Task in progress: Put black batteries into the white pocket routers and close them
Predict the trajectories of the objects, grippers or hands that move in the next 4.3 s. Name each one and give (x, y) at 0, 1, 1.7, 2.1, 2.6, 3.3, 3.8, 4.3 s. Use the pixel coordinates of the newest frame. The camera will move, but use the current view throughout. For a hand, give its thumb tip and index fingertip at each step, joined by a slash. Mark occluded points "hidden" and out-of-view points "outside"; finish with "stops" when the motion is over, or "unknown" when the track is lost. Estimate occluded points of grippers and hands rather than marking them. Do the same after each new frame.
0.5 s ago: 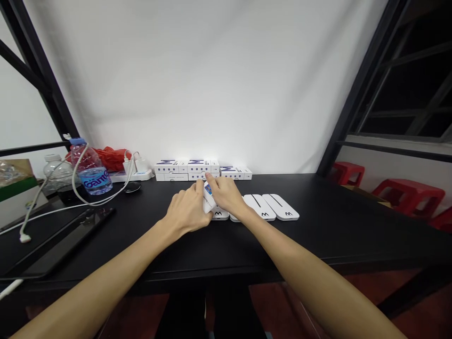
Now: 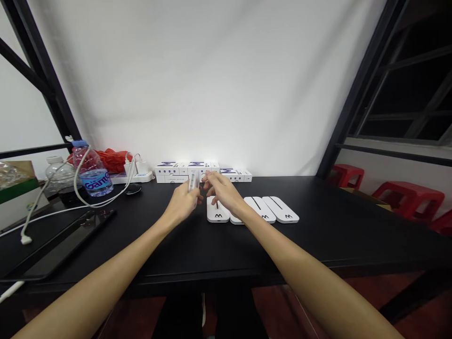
white pocket router: (194, 183) (195, 192) (189, 206) (190, 207) (187, 213) (168, 206) (172, 245) (194, 229)
white pocket router: (281, 209) (281, 209) (281, 209) (281, 209) (274, 210) (238, 201) (237, 238) (218, 231)
white pocket router: (218, 210) (218, 210) (218, 210) (218, 210) (218, 210) (183, 203) (175, 198) (175, 198)
right hand: (206, 174)/(204, 183) (195, 201)/(199, 174) (214, 187)/(216, 177) (244, 195)/(243, 190) (257, 215)/(254, 203) (226, 203)/(226, 192) (232, 236)/(224, 227) (207, 220)/(205, 203)

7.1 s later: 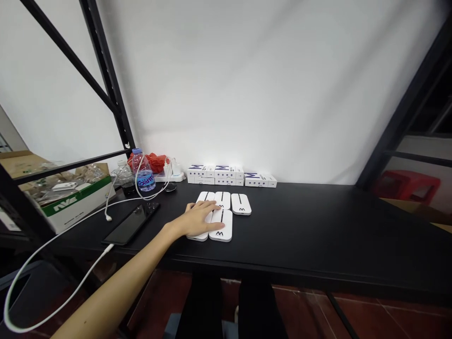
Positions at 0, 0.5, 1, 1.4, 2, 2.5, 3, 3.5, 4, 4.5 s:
white pocket router: (198, 226) (194, 228) (196, 227) (182, 225) (176, 220) stops
white pocket router: (221, 225) (219, 218) (214, 218) (198, 218) stops
white pocket router: (241, 203) (241, 203) (241, 203) (238, 204) (242, 179) (224, 186) (225, 186) (232, 200) stops
white router back cover with blue sticker: hidden hidden hidden hidden (234, 170) (219, 179) (230, 188) (240, 197) (269, 208) (269, 208)
left hand: (224, 225)/(222, 210) (220, 222)/(219, 208) (234, 221)/(232, 202) (220, 219)/(219, 203) (233, 168)/(240, 173) (221, 171)/(228, 170) (227, 174)/(233, 180) (232, 180)/(238, 185) (228, 182)/(237, 188) (233, 183)/(239, 187)

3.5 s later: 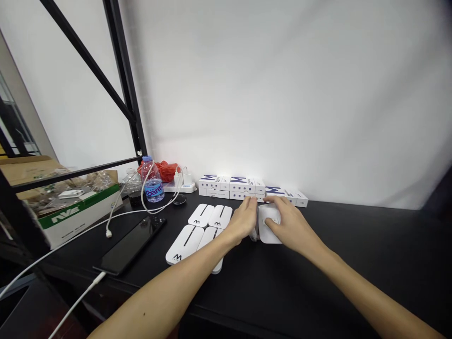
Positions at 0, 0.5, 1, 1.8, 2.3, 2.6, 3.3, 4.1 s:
white pocket router: (254, 223) (252, 224) (257, 226) (257, 223) (260, 228) (260, 227) (264, 231) (256, 224)
white router back cover with blue sticker: (270, 224) (320, 248) (320, 248) (320, 248) (320, 248) (320, 248) (320, 248) (322, 244)
black battery: hidden (253, 222) (258, 224) (299, 209) (274, 207) (269, 207) (265, 228) (257, 221)
left hand: (255, 197)/(261, 203) (249, 199)/(259, 207) (256, 202)/(263, 206) (250, 197)/(263, 202) (257, 199)/(275, 208) (253, 197)/(275, 209) (270, 200)/(277, 203) (258, 201)/(256, 204)
right hand: (270, 218)/(262, 200) (299, 225)/(287, 212) (257, 219)/(260, 213) (296, 193)/(292, 194) (275, 192)/(272, 195) (269, 200)/(267, 191) (261, 221)/(258, 196) (301, 234)/(304, 225)

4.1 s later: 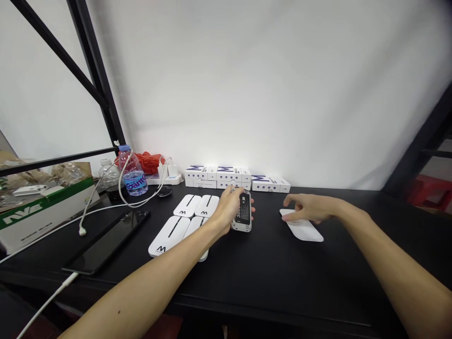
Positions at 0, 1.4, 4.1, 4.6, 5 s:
white router back cover with blue sticker: (302, 225) (246, 209) (240, 207) (240, 207) (245, 210)
left hand: (244, 188)/(242, 191) (250, 190)/(245, 190) (248, 188)/(242, 190) (248, 189)/(242, 190) (243, 184)/(252, 193)
right hand: (283, 217)/(287, 209) (248, 203)/(248, 192) unknown

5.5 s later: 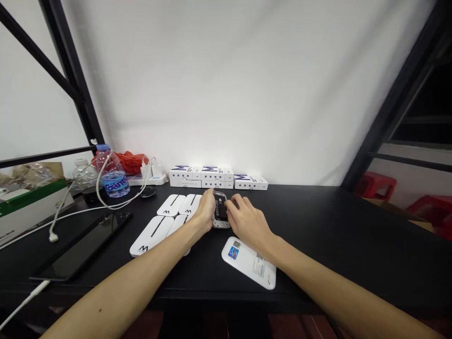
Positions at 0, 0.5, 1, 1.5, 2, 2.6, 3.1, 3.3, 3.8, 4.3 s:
white pocket router: (221, 210) (219, 203) (217, 202) (220, 201) (221, 202) (223, 207) (219, 200) (215, 200) (212, 208) (217, 193)
white router back cover with blue sticker: (249, 263) (254, 264) (246, 226) (220, 199) (221, 200) (223, 206) (219, 199) (216, 199) (214, 206) (218, 191)
black battery: (221, 208) (219, 201) (217, 199) hidden hidden hidden hidden hidden hidden hidden
left hand: (215, 190)/(223, 195) (210, 183)/(224, 191) (207, 181)/(223, 187) (213, 179)/(226, 182) (215, 182)/(221, 184) (223, 182)/(220, 194) (214, 174)/(218, 192) (210, 177)/(213, 187) (211, 178)/(206, 193) (207, 171)/(216, 169)
right hand: (230, 211)/(225, 209) (247, 267)/(246, 246) (234, 221)/(230, 212) (215, 191)/(221, 184) (216, 195)/(224, 182) (230, 181)/(235, 195) (216, 192)/(223, 209) (213, 200)/(223, 215) (204, 218)/(203, 208) (220, 189)/(215, 207)

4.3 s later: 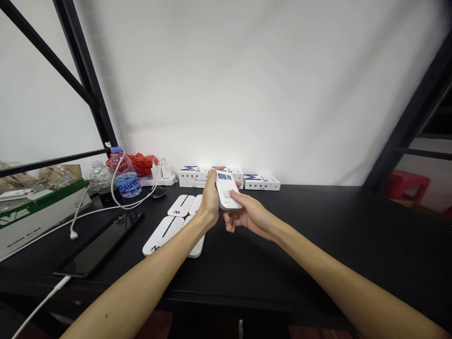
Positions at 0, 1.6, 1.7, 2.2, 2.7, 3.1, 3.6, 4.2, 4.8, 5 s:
white pocket router: (227, 192) (225, 196) (225, 196) (226, 199) (224, 203) (228, 204) (230, 206) (234, 209) (226, 197) (220, 194)
white router back cover with blue sticker: (228, 190) (230, 196) (229, 195) (229, 198) (228, 204) (231, 204) (249, 205) (267, 211) (292, 220) (292, 220)
black battery: hidden hidden hidden hidden hidden hidden (231, 204) (235, 207) (231, 196) (240, 188)
right hand: (231, 188)/(225, 207) (229, 209)/(225, 187) (224, 211)/(221, 189) (225, 209)/(220, 187) (231, 214)/(219, 197) (230, 214)/(219, 188) (255, 201)/(248, 195) (252, 205)/(246, 196) (222, 191)/(236, 186) (245, 173)/(244, 179)

